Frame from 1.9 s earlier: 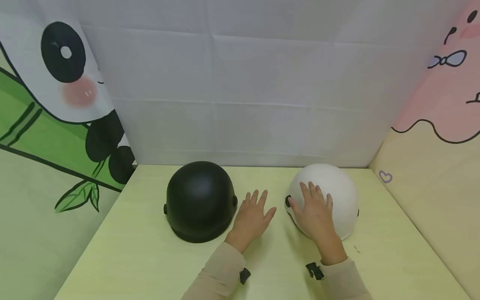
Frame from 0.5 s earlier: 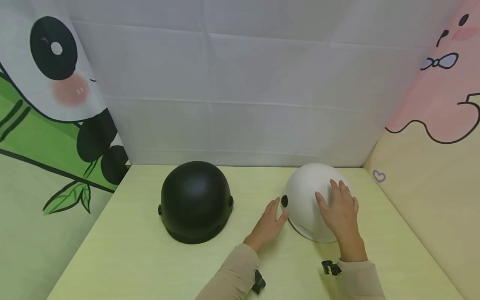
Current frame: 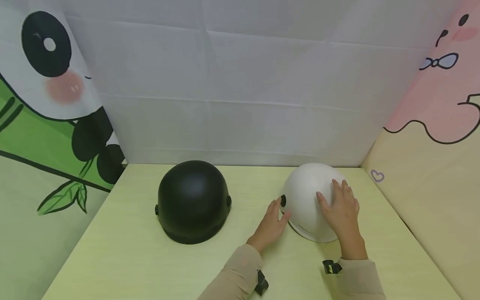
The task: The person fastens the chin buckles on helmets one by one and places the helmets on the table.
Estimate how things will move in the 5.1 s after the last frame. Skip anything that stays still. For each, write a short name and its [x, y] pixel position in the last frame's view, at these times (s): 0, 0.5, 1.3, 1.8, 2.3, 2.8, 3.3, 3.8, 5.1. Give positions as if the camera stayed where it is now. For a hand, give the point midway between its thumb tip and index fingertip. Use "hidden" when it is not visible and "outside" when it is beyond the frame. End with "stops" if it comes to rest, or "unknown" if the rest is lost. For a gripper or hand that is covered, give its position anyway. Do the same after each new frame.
white helmet with black lining and chin strap: [317, 202] [316, 202] [315, 201] [315, 201] [314, 199] [314, 195] [313, 195] stops
left hand: [278, 203] [287, 200] [290, 198] [289, 199] [287, 198] [283, 197] [280, 197] [278, 198] [271, 184]
right hand: [319, 187] [329, 185] [332, 185] [330, 182] [326, 180] [319, 175] [314, 173] [308, 172] [302, 169]

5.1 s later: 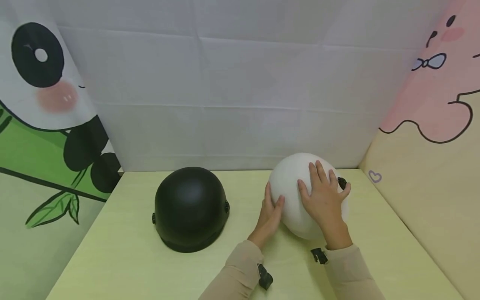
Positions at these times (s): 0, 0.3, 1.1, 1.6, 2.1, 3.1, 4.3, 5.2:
white helmet with black lining and chin strap: [307, 196] [305, 194] [299, 195] [296, 193] [294, 193] [291, 193] [285, 187] [283, 190]
left hand: [269, 187] [269, 188] [262, 190] [258, 193] [256, 195] [251, 189] [252, 190] [248, 187]
right hand: [298, 171] [296, 171] [284, 173] [279, 175] [274, 178] [271, 180] [283, 176] [274, 185]

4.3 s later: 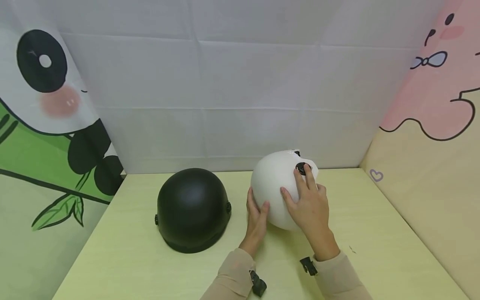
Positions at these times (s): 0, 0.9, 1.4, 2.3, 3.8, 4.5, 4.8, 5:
white helmet with black lining and chin strap: [285, 190] [283, 193] [277, 194] [278, 199] [273, 200] stops
left hand: [252, 193] [248, 190] [248, 191] [236, 189] [230, 188] [240, 188] [242, 187] [244, 187]
right hand: [282, 179] [273, 188] [272, 191] [281, 188] [304, 190] [319, 191] [321, 193] [323, 194]

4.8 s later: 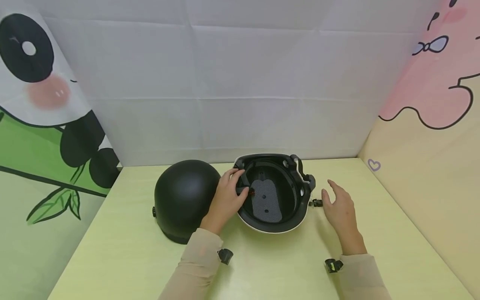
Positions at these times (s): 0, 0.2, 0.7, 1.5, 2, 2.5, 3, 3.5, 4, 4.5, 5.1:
left hand: [240, 179] [242, 180] [245, 181] [241, 187] [239, 189] [239, 188] [241, 188] [240, 186] [241, 185] [241, 181] [239, 172]
right hand: [319, 184] [321, 185] [321, 187] [320, 195] [318, 199] [317, 201] [315, 205] [315, 205] [317, 202] [322, 194] [325, 187]

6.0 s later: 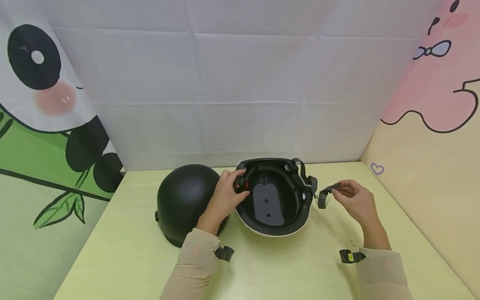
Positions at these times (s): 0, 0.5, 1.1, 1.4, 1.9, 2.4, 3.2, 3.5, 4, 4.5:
right hand: [326, 188] [326, 187] [325, 182] [321, 180] [311, 181] [304, 182] [295, 184] [292, 184] [284, 186] [276, 187]

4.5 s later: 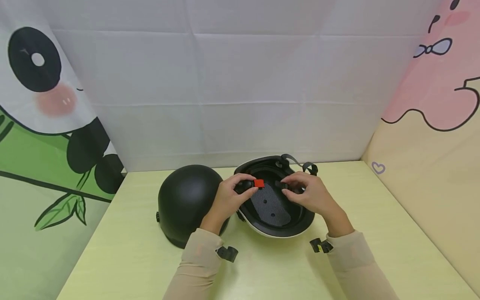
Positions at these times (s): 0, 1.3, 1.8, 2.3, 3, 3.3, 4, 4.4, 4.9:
left hand: [250, 184] [255, 189] [257, 191] [260, 192] [259, 191] [259, 190] [256, 192] [249, 190] [239, 191]
right hand: [276, 188] [269, 191] [268, 191] [266, 192] [266, 192] [266, 192] [267, 193] [264, 198] [258, 201]

